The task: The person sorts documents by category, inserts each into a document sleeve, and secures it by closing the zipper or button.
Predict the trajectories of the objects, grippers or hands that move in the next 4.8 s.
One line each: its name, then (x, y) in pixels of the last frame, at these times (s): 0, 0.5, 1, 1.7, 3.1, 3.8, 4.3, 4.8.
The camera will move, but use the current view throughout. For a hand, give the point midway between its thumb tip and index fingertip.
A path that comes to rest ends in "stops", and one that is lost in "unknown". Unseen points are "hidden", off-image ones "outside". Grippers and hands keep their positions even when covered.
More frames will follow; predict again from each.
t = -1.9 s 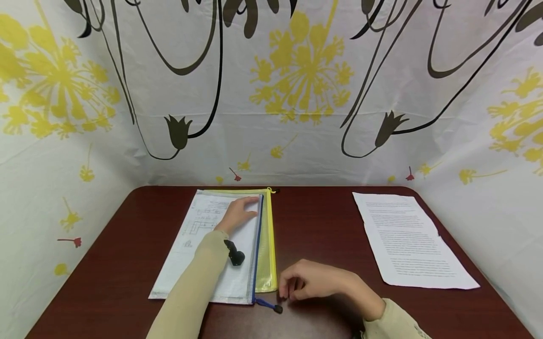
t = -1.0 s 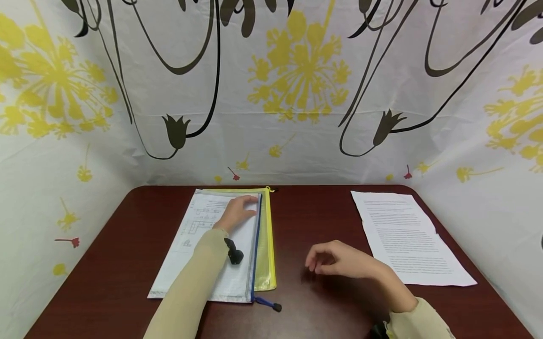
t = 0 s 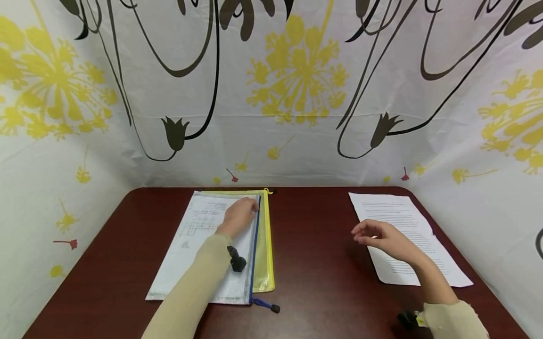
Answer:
clear document sleeve with blue zipper: (209, 246) (209, 246) (209, 246) (209, 246) (153, 241) (139, 244) stops
left hand: (261, 213) (246, 211) (216, 211) (177, 242) (109, 235) (97, 247) (125, 233) (171, 214)
right hand: (361, 237) (388, 227) (421, 231) (431, 250) stops

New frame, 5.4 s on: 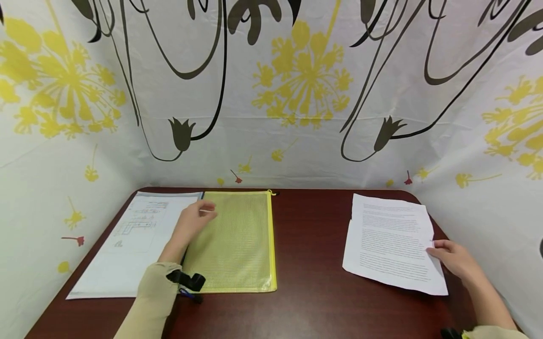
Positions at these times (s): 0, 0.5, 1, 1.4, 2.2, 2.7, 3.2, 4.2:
printed text sheet: (393, 241) (391, 242) (389, 242) (388, 242) (380, 230) (356, 229) (333, 237) (319, 234)
left hand: (221, 209) (252, 217) (272, 229) (277, 237) (273, 233) (274, 231) (275, 230) (278, 233)
right hand: (435, 247) (434, 246) (432, 247) (431, 248) (422, 236) (393, 233) (371, 235) (358, 229)

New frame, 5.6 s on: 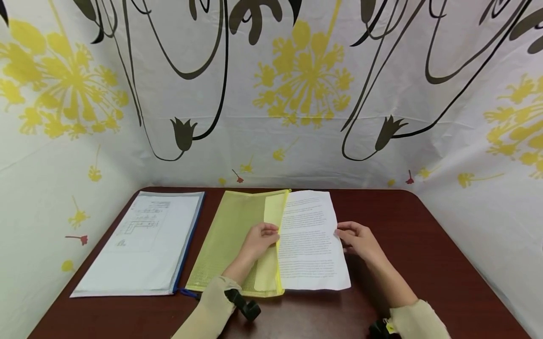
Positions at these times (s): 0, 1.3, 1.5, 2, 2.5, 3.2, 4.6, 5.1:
printed text sheet: (302, 240) (282, 241) (276, 241) (265, 242) (255, 244) (248, 246) stops
right hand: (340, 228) (321, 231) (314, 232) (304, 234) (295, 234) (293, 228) (302, 197) (308, 202)

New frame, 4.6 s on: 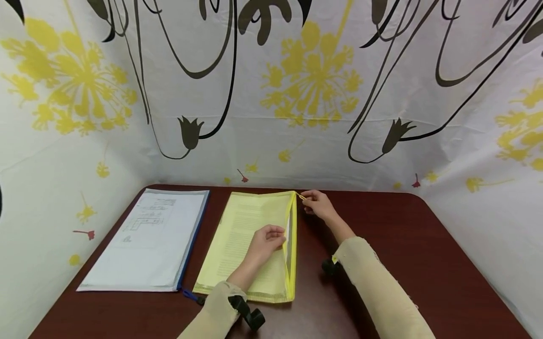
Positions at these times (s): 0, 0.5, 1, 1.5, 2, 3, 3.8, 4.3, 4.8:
left hand: (290, 235) (292, 238) (295, 240) (294, 213) (296, 198) (298, 206) unknown
right hand: (307, 198) (312, 203) (312, 204) (311, 205) (310, 207) (312, 210) (311, 215) (314, 220) (316, 222)

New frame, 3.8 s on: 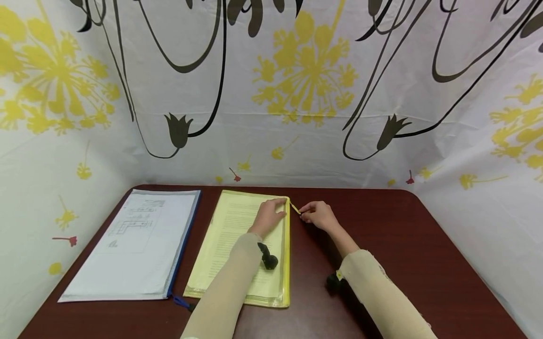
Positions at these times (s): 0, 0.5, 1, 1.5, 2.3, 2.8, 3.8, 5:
right hand: (306, 214) (309, 219) (311, 222) (313, 228) (310, 229) (311, 241) (319, 264) (336, 315)

